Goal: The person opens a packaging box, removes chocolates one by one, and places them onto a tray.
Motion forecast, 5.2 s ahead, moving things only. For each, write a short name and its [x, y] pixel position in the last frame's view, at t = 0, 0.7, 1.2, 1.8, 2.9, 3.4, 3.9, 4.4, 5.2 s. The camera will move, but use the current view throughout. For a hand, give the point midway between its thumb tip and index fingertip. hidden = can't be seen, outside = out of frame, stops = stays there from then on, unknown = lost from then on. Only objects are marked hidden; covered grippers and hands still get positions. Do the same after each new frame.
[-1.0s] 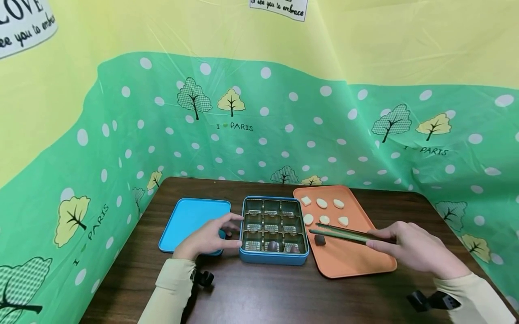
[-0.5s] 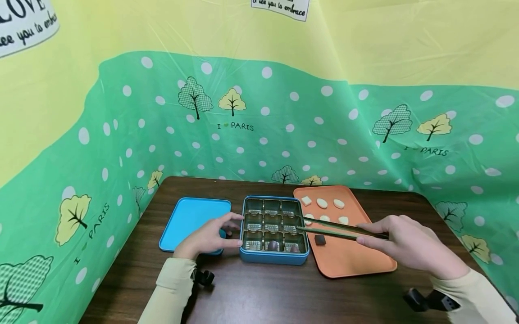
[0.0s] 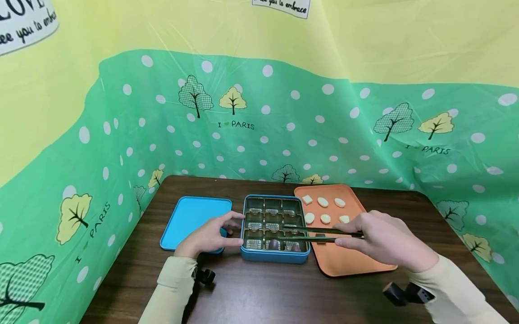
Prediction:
metal tongs: [323, 235] [309, 237] [300, 237] [297, 237] [298, 237] [301, 234] [309, 229] [325, 221] [360, 223]
oval dark chocolate: [274, 245] [274, 245] [274, 245] [272, 244] [272, 243] [273, 239] [278, 233] [290, 222] [329, 223]
right hand: [343, 240] [332, 247] [325, 245] [322, 245] [323, 243] [326, 243] [330, 241] [345, 229] [381, 230]

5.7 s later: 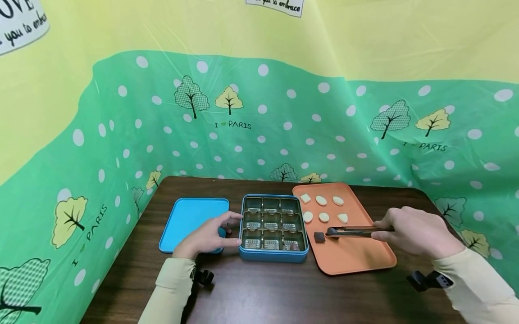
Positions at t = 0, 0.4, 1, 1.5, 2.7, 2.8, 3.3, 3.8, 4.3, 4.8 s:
metal tongs: [361, 231] [363, 232] [365, 231] [347, 226] [317, 236] [317, 236] [317, 236] [312, 237] [315, 238] [318, 236]
right hand: [382, 239] [383, 240] [385, 236] [369, 234] [341, 243] [340, 243] [340, 245] [336, 245] [338, 247] [342, 245]

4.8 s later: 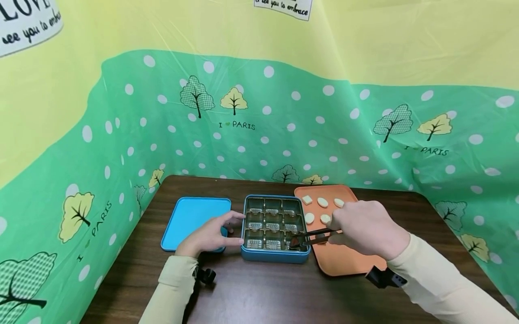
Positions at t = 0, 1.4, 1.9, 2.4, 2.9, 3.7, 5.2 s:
metal tongs: [321, 236] [362, 225] [386, 229] [385, 233] [383, 232] [390, 224] hidden
heart-shaped brown chocolate: [295, 241] [325, 227] [351, 232] [354, 238] stops
right hand: [345, 246] [383, 235] [410, 235] [408, 237] [404, 235] [413, 229] unknown

